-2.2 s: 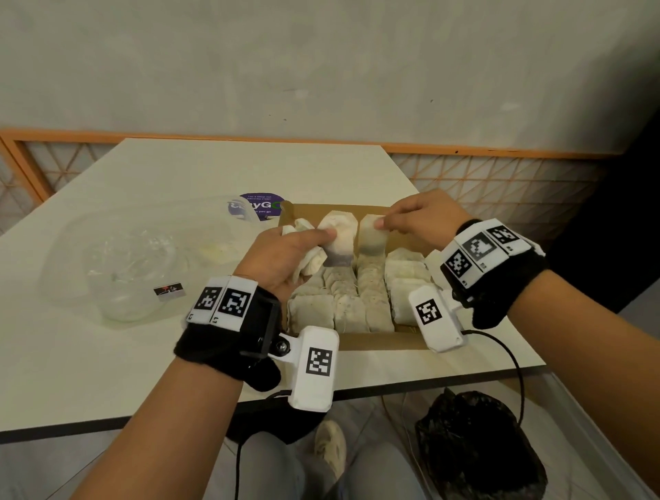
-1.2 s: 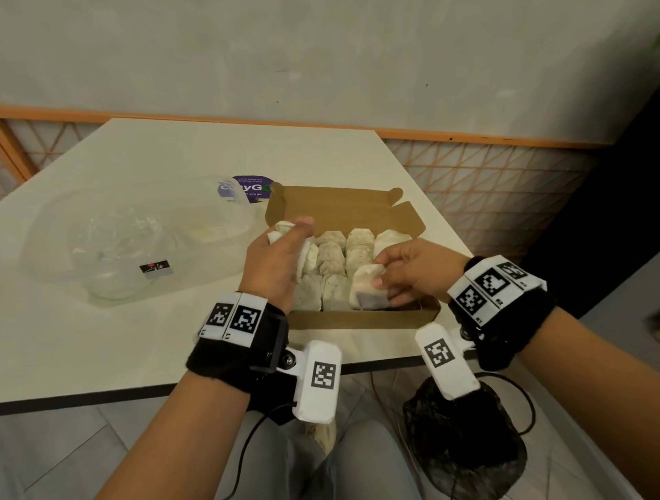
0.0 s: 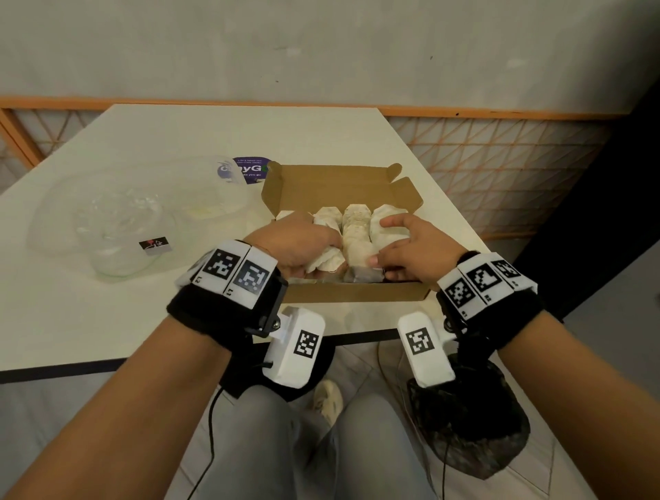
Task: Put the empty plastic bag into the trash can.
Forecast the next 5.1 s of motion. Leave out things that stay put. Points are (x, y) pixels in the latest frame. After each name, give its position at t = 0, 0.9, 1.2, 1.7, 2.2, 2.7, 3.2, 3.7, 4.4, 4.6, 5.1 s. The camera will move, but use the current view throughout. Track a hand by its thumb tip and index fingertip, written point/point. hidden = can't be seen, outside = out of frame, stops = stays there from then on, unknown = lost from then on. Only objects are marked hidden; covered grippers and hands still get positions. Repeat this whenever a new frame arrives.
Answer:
bunch of white tea bags: (324, 260) (316, 214) (319, 204) (312, 212) (314, 211) (321, 205) (314, 218) (325, 209) (311, 201) (298, 196) (297, 185)
white tea bag: hidden hidden (344, 213) (352, 205) (336, 222) (337, 229) (334, 223) (349, 217) (358, 207) (360, 204) (401, 235)
left hand: (344, 242)/(336, 242) (303, 198)/(337, 203) (318, 211)/(326, 194) (324, 205)/(316, 204) (325, 216)/(330, 203) (322, 203)/(334, 204) (326, 215)/(331, 206) (342, 199)/(352, 212) (305, 188)/(317, 190) (293, 184)/(304, 184) (289, 174)/(301, 174)
right hand: (367, 264)/(375, 226) (307, 223)/(323, 210) (341, 209)/(341, 201) (361, 204)/(364, 194) (346, 217)/(339, 211) (344, 220)/(336, 214) (346, 218)/(348, 206) (349, 204)/(354, 212) (368, 197)/(371, 193) (376, 201)/(372, 187) (413, 228)/(416, 232)

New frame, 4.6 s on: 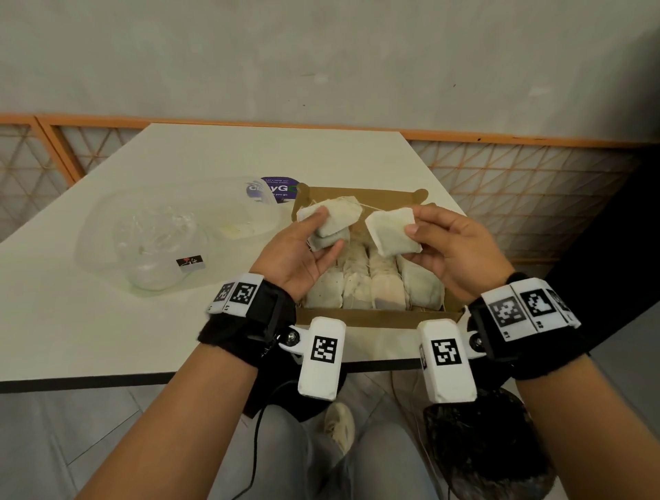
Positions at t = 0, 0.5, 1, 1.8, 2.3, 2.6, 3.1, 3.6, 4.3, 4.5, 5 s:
bunch of white tea bags: (330, 220) (328, 209) (329, 205) hidden hidden hidden hidden hidden hidden hidden hidden
white tea bag: (393, 231) (431, 262) (428, 287) (431, 290) hidden hidden hidden hidden hidden hidden hidden
white tea bag: hidden hidden hidden (387, 233) (429, 254) (434, 273) (436, 282) (425, 292) stops
left hand: (325, 208)/(336, 209) (322, 198)/(331, 198) (326, 194)/(336, 190) (388, 218)/(391, 221) (444, 255)/(441, 250) (440, 256)/(441, 254) (351, 220)/(349, 214) (328, 236)/(328, 223) (286, 241)/(300, 245) (300, 238)/(320, 237) (310, 228)/(317, 226)
right hand: (407, 228)/(405, 214) (443, 256)/(445, 260) (442, 274)/(438, 274) (439, 215)/(443, 218) (438, 262)/(424, 245) (440, 273)/(431, 265) (440, 272)/(438, 273) (429, 299)/(424, 276) (427, 265)/(423, 240) (409, 293)/(392, 277) (449, 281)/(444, 260)

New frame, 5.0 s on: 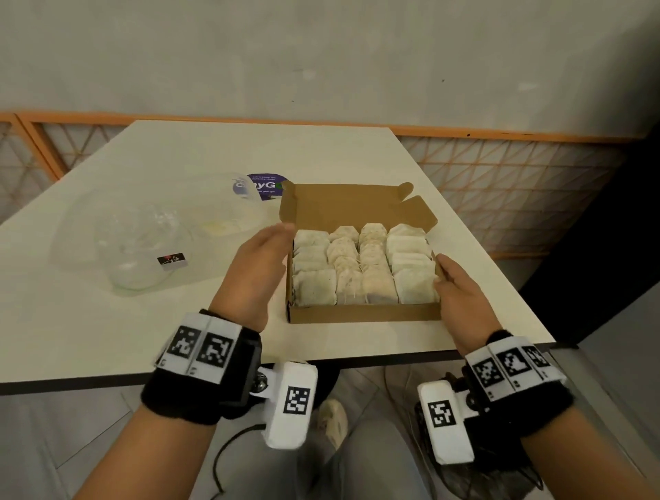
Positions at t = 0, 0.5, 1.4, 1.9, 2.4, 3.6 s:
clear plastic bag: (138, 244) (138, 244) (138, 244) (135, 220) (241, 218) (423, 208)
clear plastic container: (160, 231) (175, 228) (161, 248) stops
brown cardboard box: (362, 256) (353, 235) (346, 229) stops
left hand: (292, 224)/(299, 221) (260, 245)/(270, 248) (93, 245)/(110, 227) (78, 209)/(70, 192) (231, 195)/(220, 192) (343, 214)/(351, 204)
right hand: (433, 276)/(429, 255) (418, 255)/(415, 235) (177, 219)/(175, 225) (184, 213)/(178, 219) (278, 220)/(277, 192) (415, 208)/(396, 176)

